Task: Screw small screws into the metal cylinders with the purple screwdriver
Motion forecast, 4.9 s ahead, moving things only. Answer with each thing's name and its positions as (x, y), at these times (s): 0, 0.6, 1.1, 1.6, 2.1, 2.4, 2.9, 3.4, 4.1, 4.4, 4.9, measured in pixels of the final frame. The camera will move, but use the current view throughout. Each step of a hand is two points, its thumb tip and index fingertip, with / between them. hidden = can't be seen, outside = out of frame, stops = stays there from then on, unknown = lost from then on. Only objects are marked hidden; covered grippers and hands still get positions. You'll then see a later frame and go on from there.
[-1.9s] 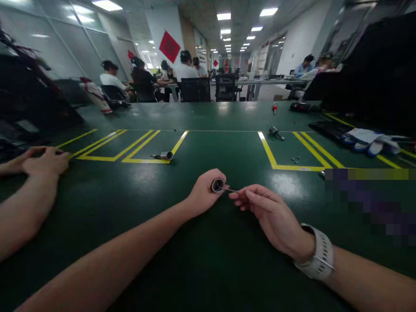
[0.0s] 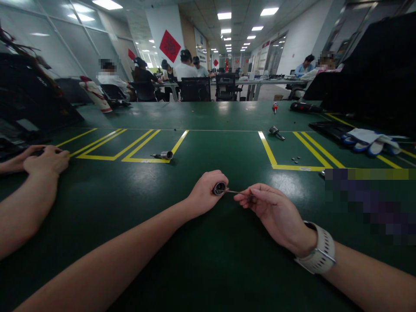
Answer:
purple screwdriver: (246, 193) (255, 199) (261, 198) (252, 207) (246, 195) (254, 204) (246, 192) (247, 192) (248, 195) (250, 195) (252, 196)
right hand: (251, 191)/(247, 194) (249, 194)/(247, 200) (260, 189)/(256, 196) (243, 203)/(238, 208) (247, 192)/(239, 198) (243, 201)/(237, 205) (249, 190)/(241, 191) (250, 188)/(244, 189) (251, 187)/(245, 191) (254, 188)/(248, 191) (250, 193)/(242, 196)

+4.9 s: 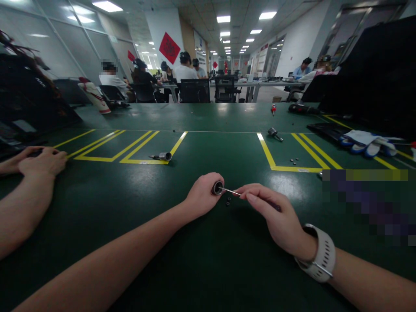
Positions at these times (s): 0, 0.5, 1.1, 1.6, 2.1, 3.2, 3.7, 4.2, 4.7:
purple screwdriver: (250, 198) (252, 202) (251, 209) (251, 210) (245, 194) (246, 199) (247, 195) (248, 196) (256, 196)
right hand: (248, 195)/(240, 198) (243, 199)/(235, 201) (241, 209)/(232, 210) (241, 211)/(230, 208) (246, 191)/(239, 194) (244, 195)/(235, 196) (249, 188)/(241, 189) (252, 189)/(248, 193) (252, 191)/(248, 196)

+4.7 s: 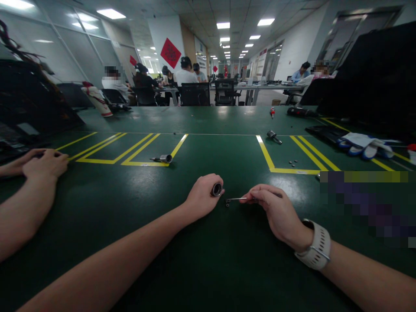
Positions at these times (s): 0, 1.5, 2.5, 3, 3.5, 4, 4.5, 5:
purple screwdriver: (255, 198) (252, 193) (222, 174) (270, 156) (274, 157) (270, 157) (246, 208) (255, 206)
metal cylinder with shaft: (216, 189) (220, 203) (217, 181) (276, 165) (276, 161) (280, 162) (283, 164) (283, 164)
metal cylinder with shaft: (165, 159) (165, 159) (165, 159) (162, 159) (164, 156) (197, 186) (216, 213) (213, 213)
left hand: (222, 191)/(221, 191) (230, 216)/(227, 203) (191, 164)/(193, 166) (155, 156)/(149, 150) (169, 155)/(168, 155) (200, 189)/(198, 192) (248, 255)/(244, 246) (263, 271)/(243, 245)
right hand: (251, 192)/(247, 197) (241, 197)/(238, 192) (224, 190)/(219, 190) (273, 161)/(271, 162) (277, 159)/(276, 161) (268, 161)/(264, 159) (242, 213)/(232, 213) (246, 207)/(238, 199)

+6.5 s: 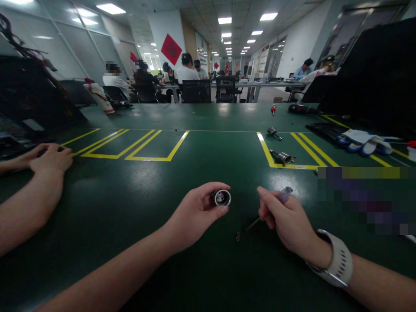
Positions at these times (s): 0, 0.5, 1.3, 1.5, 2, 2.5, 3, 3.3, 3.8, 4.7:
purple screwdriver: (272, 207) (268, 231) (258, 255) (280, 220) (264, 213) (279, 249) (267, 258) (266, 261) (268, 263) (268, 236)
metal cylinder with shaft: (222, 198) (219, 203) (217, 209) (217, 208) (217, 205) (220, 206) (222, 212) (223, 213) (221, 213) (220, 199)
small dark screw: (238, 234) (238, 234) (238, 234) (238, 234) (238, 234) (231, 219) hidden hidden hidden hidden
left hand: (228, 210)/(231, 190) (224, 212)/(229, 193) (222, 210)/(229, 201) (221, 211)/(228, 199) (221, 210)/(227, 195) (223, 209)/(224, 197) (225, 214)/(228, 205) (223, 212)/(230, 205) (224, 212)/(229, 204) (226, 204)/(220, 193)
right hand: (257, 188)/(260, 214) (254, 229)/(250, 236) (246, 249)/(238, 257) (261, 207)/(265, 234) (251, 198)/(257, 219) (263, 241)/(258, 253) (250, 247)/(244, 253) (251, 250)/(245, 260) (256, 252)/(246, 263) (249, 225)/(255, 247)

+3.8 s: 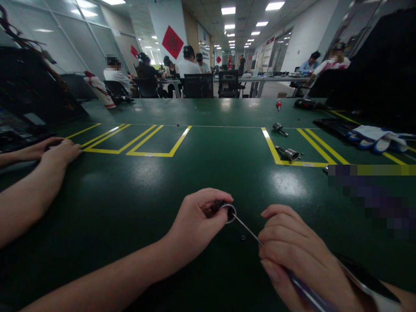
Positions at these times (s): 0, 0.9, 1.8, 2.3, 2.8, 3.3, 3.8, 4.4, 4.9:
purple screwdriver: (283, 270) (280, 238) (280, 262) (276, 263) (276, 263) (275, 266) (275, 265) (275, 264) (273, 268)
metal cylinder with shaft: (228, 211) (228, 196) (232, 211) stops
left hand: (230, 210)/(236, 202) (232, 202)/(226, 189) (233, 214)/(237, 201) (228, 210)/(237, 203) (230, 212)/(238, 200) stops
right hand: (268, 256)/(258, 269) (258, 226)/(266, 250) (261, 251)/(255, 256) (258, 252)/(255, 260) (257, 251)/(254, 259) (257, 253)/(252, 262) (256, 251)/(248, 257) stops

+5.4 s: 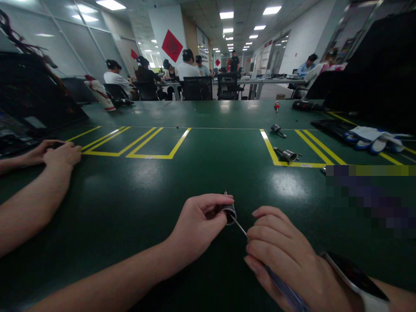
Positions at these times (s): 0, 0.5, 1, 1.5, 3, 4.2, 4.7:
purple screwdriver: (268, 270) (268, 269) (270, 266) (270, 262) (269, 268) (270, 269) (269, 249)
left hand: (228, 214)/(237, 203) (228, 212)/(238, 202) (229, 215)/(235, 197) (230, 213)/(232, 195) (228, 212)/(229, 209) (227, 209)/(226, 207) (227, 210)/(228, 203)
right hand: (252, 252)/(244, 260) (252, 252)/(247, 263) (252, 251)/(249, 261) (252, 247)/(246, 254) (252, 252)/(248, 262) (252, 253)/(248, 264) (254, 240)/(247, 247)

